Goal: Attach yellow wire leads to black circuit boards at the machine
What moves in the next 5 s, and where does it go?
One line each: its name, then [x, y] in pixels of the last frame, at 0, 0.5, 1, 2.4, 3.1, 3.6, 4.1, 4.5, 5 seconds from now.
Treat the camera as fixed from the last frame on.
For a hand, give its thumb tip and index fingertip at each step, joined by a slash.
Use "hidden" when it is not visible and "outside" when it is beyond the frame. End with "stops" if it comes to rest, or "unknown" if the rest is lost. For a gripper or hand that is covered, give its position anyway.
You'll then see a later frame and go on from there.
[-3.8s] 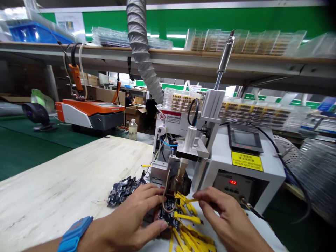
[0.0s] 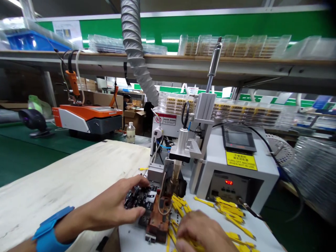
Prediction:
black circuit board: [142, 201] [162, 215] [164, 215] stops
yellow wire lead: [204, 202] [198, 204] [195, 206] [175, 209] stops
left hand: [139, 210]/[148, 187] [161, 231]/[163, 187] [160, 226]/[167, 207] [160, 227]/[168, 207] [160, 227]/[170, 208] [159, 227]/[168, 207] [160, 228]/[170, 202] stops
right hand: [180, 243]/[177, 243] [205, 202]/[201, 208] [198, 205]/[199, 210] [186, 214]/[174, 209] [190, 213]/[176, 211] [189, 215]/[177, 213] stops

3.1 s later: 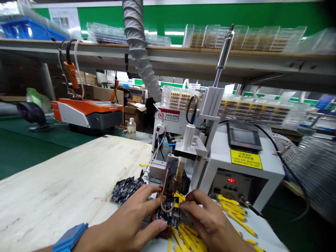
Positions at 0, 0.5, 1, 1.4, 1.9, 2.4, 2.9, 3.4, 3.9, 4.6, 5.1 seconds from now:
left hand: [163, 224]/[173, 205] [161, 223]/[171, 204] [163, 224]/[173, 199] [162, 224]/[172, 200] [162, 223]/[171, 198] [161, 222]/[170, 201] [162, 223]/[170, 205] [161, 224]/[170, 203] [161, 225]/[174, 199] [160, 223]/[169, 200] [160, 224]/[170, 202]
right hand: [193, 210]/[178, 208] [191, 212]/[179, 209] [191, 211]/[181, 210] [193, 210]/[181, 210] [193, 211]/[181, 210] [193, 212]/[179, 209] [194, 212]/[179, 208] [192, 211]/[178, 208] [194, 210]/[180, 211] [193, 211]/[178, 209] [200, 212]/[184, 204]

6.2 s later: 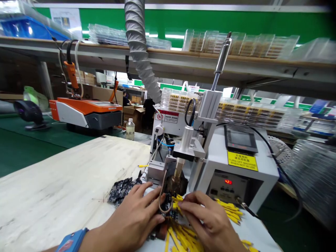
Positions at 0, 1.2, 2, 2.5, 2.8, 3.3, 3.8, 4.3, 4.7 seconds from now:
left hand: [159, 214]/[167, 197] [151, 221]/[173, 204] [159, 214]/[174, 211] [159, 216]/[166, 200] [158, 215]/[165, 199] [158, 217]/[165, 201] [158, 218]/[165, 196] [158, 216]/[165, 196] [158, 215]/[165, 197]

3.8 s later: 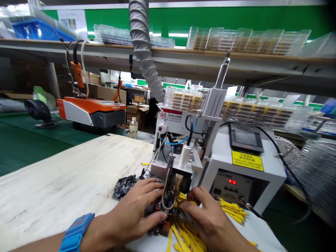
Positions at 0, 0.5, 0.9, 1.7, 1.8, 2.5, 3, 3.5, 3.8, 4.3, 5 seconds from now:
black circuit board: [169, 206] [168, 205] [168, 205] [168, 205] [168, 205] [169, 206] [168, 205] [168, 207] [170, 207] [169, 215] [170, 221]
left hand: [161, 214]/[168, 193] [161, 212]/[168, 193] [161, 211]/[168, 194] [161, 213]/[168, 194] [161, 213]/[169, 194] [161, 213]/[168, 192] [161, 212]/[166, 189] [163, 214]/[171, 193] [165, 210]/[171, 192] [165, 241]/[166, 197] [118, 200]/[129, 179]
right hand: [192, 208]/[180, 208] [193, 209]/[179, 206] [191, 209]/[179, 206] [191, 208]/[179, 208] [191, 207]/[179, 208] [191, 207]/[181, 211] [191, 207]/[180, 208] [189, 207]/[178, 207] [185, 206]/[178, 208] [189, 221]/[183, 226] [189, 224]/[186, 233]

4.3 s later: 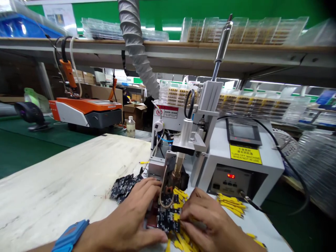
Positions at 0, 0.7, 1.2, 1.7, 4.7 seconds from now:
black circuit board: [167, 213] [169, 220] hidden hidden [170, 245]
black circuit board: hidden [122, 188] [151, 199] [166, 206] [167, 201]
yellow wire lead: [177, 217] [178, 219] hidden hidden outside
yellow wire lead: [178, 206] [179, 208] hidden hidden [189, 249]
left hand: [164, 240]/[164, 196] [116, 201]/[127, 179] [149, 217]/[155, 183] [169, 216]/[174, 198] outside/[191, 236]
right hand: [188, 219]/[182, 224] [188, 222]/[185, 231] [227, 199]/[224, 205] [231, 203]/[224, 204] outside/[181, 229]

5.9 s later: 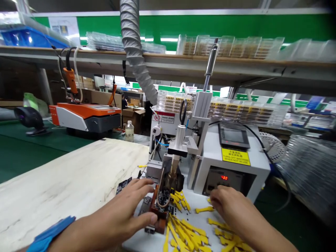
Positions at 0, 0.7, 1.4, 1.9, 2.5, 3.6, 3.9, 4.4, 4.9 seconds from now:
yellow wire lead: [211, 200] [183, 195] [173, 201] stops
left hand: [153, 216]/[157, 192] [157, 215]/[160, 186] [160, 209]/[167, 196] [160, 208]/[168, 203] [161, 213]/[169, 206] [159, 209]/[171, 204] [160, 210]/[166, 194] [160, 212]/[165, 195] [161, 214]/[165, 198]
right hand: [214, 199]/[212, 209] [195, 196]/[188, 200] [181, 205]/[172, 205] [186, 206]/[172, 205] [187, 207]/[173, 205] [185, 205]/[175, 208] [185, 204]/[175, 205] [186, 205]/[175, 204] [184, 206]/[176, 207]

